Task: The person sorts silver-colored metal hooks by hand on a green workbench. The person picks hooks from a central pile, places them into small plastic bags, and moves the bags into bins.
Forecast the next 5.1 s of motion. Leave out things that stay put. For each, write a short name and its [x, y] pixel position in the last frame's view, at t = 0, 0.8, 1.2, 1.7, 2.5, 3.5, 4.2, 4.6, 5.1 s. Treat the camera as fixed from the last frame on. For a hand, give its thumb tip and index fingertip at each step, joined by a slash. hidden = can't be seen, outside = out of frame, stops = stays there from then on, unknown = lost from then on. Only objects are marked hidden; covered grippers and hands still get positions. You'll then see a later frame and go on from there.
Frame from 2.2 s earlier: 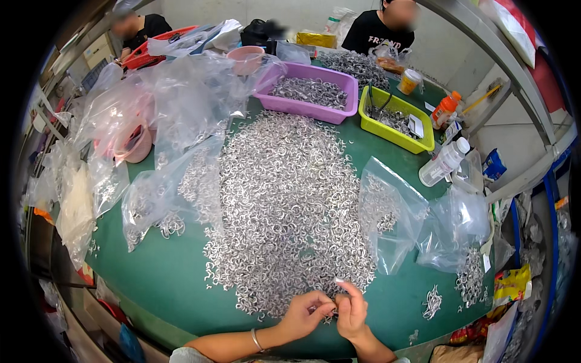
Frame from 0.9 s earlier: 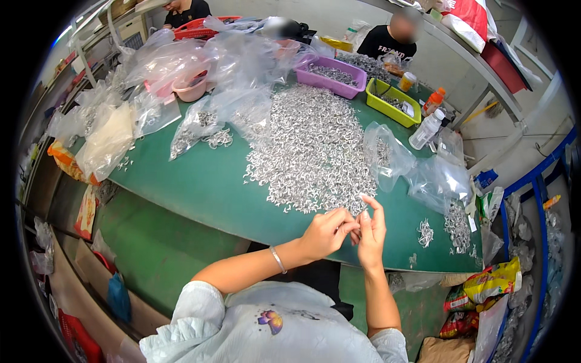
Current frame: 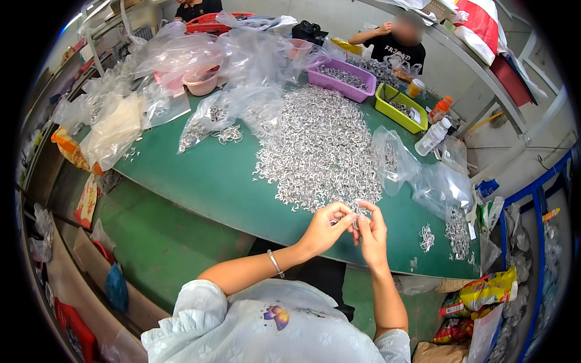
small bunch of silver metal hooks: [354, 221] [345, 183] [348, 190] [349, 192] [346, 180] [352, 179] [351, 186] [352, 179] [342, 173]
left hand: [355, 216]/[355, 220] [343, 180]/[346, 178] [345, 188]/[349, 186] [346, 192]/[349, 188] [348, 185]/[352, 174] [349, 182]/[351, 174] [352, 189]/[350, 184] [347, 183]/[348, 179] [340, 177]/[339, 173]
right hand: [360, 215]/[357, 203] [349, 181]/[348, 171] [352, 186]/[351, 176] [353, 185]/[353, 177] [355, 179]/[361, 167] [355, 184]/[361, 176] [355, 185]/[360, 177] [354, 177]/[358, 169] [344, 171]/[345, 162]

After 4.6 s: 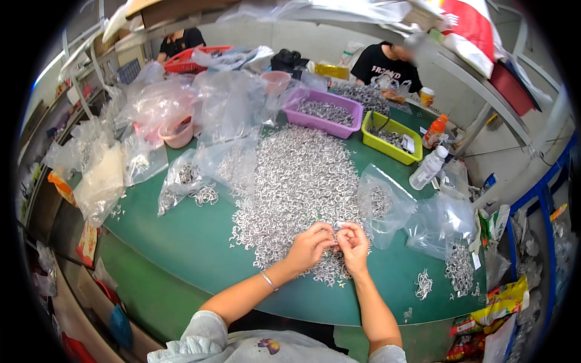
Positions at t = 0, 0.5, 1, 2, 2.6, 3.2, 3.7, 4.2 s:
small bunch of silver metal hooks: [335, 238] [323, 233] [325, 234] [325, 238] [328, 240] [328, 241] [324, 245] [325, 245]
left hand: [330, 242]/[331, 239] [321, 239]/[319, 234] [319, 240]/[320, 238] [320, 246]/[320, 239] [325, 246]/[322, 243] [324, 245]/[321, 241] [324, 249]/[320, 248] [323, 249]/[317, 246]
right hand: [338, 235]/[342, 224] [325, 231]/[326, 221] [328, 233]/[328, 220] [330, 241]/[331, 233] [332, 241]/[341, 223] [330, 245]/[338, 228] [327, 245]/[332, 237] [327, 248]/[332, 236]

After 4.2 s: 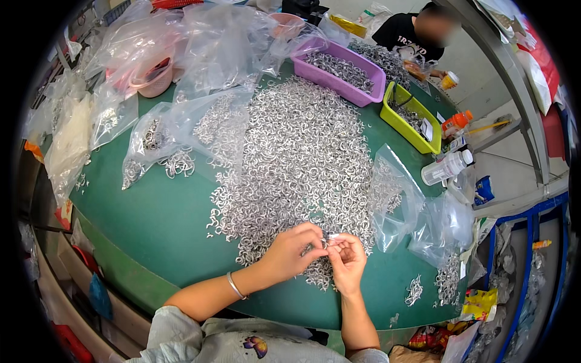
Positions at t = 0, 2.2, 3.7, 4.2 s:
left hand: [324, 252]/[317, 248] [323, 262]/[321, 256] [324, 263]/[320, 259] [320, 261]/[315, 257]
right hand: [328, 250]/[336, 236] [332, 254]/[345, 243] [335, 255]/[343, 249] [329, 258]/[336, 259]

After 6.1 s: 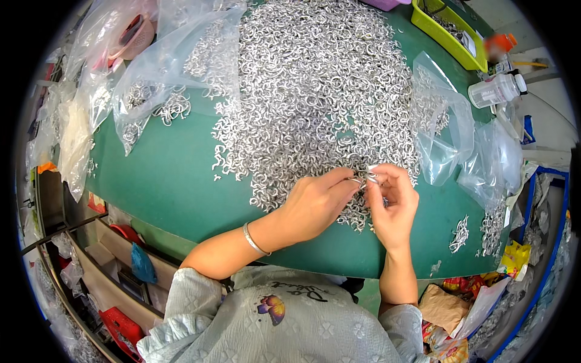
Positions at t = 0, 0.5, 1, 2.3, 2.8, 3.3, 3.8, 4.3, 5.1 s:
small bunch of silver metal hooks: [360, 181] [361, 182] [362, 192] [362, 190] [360, 197] [358, 191] [365, 192] [367, 186] [362, 184]
right hand: [371, 179]/[375, 168] [372, 182]/[375, 168] [370, 184]/[372, 168] [370, 187]/[374, 166] [369, 192]/[364, 168] [371, 185]/[360, 169] [375, 183]/[365, 159] [374, 188]/[367, 158] [368, 186]/[354, 167]

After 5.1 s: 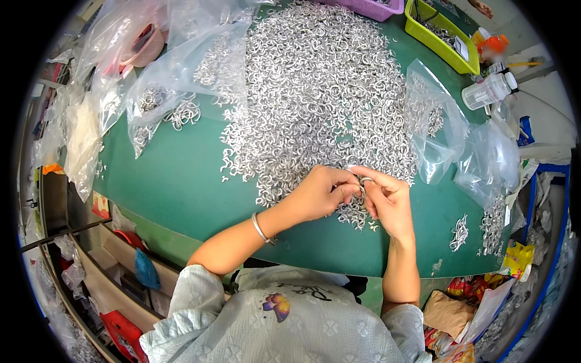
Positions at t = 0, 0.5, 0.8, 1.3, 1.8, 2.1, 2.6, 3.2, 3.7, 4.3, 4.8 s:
small bunch of silver metal hooks: [360, 184] [343, 192] [333, 170] [339, 177] [330, 170] [337, 193] [337, 194] [329, 181] [324, 172] [326, 171] [321, 166]
left hand: [352, 191]/[356, 191] [350, 196]/[348, 195] [338, 161]/[351, 163] [346, 175]/[357, 165] [336, 163]/[352, 155] [345, 173]/[361, 183] [348, 183]/[362, 179] [334, 161]/[349, 162] [322, 146]/[340, 145] [327, 149]/[344, 150] [314, 142]/[337, 145]
right hand: [365, 185]/[352, 168] [380, 165]/[390, 140] [362, 161]/[361, 138] [364, 156]/[370, 131] [361, 161]/[367, 136] [351, 151]/[346, 130] [360, 146]/[354, 127] [351, 131]/[352, 107] [333, 134]/[333, 99] [334, 126]/[330, 96] [327, 131]/[320, 100]

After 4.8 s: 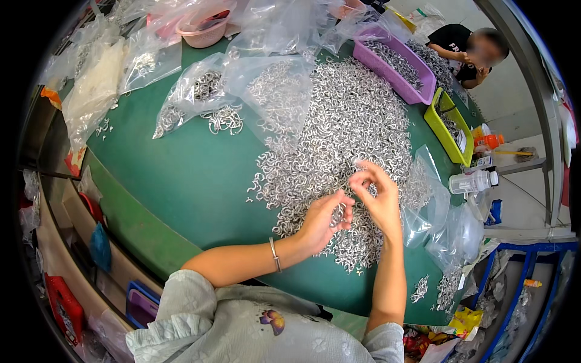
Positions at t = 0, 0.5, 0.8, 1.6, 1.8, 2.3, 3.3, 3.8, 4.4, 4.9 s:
small bunch of silver metal hooks: [337, 214] [335, 216] [338, 225] [336, 216] [344, 229] [349, 248] [349, 245] [349, 252] [350, 247] [347, 235]
left hand: [338, 193]/[354, 201] [338, 195]/[351, 192] [347, 203]/[343, 221] [341, 195]/[351, 205] [353, 209]/[359, 226] [369, 232]/[370, 247] [360, 222]/[371, 233] [365, 242]/[374, 242] [364, 237]/[372, 237] [354, 212]/[366, 215]
right hand: [352, 188]/[356, 163] [350, 194]/[354, 167] [337, 173]/[339, 150] [358, 184]/[360, 164] [332, 178]/[331, 156] [353, 189]/[358, 170] [371, 207]/[376, 192] [357, 197]/[354, 180] [358, 196]/[355, 180] [382, 172]/[394, 154]

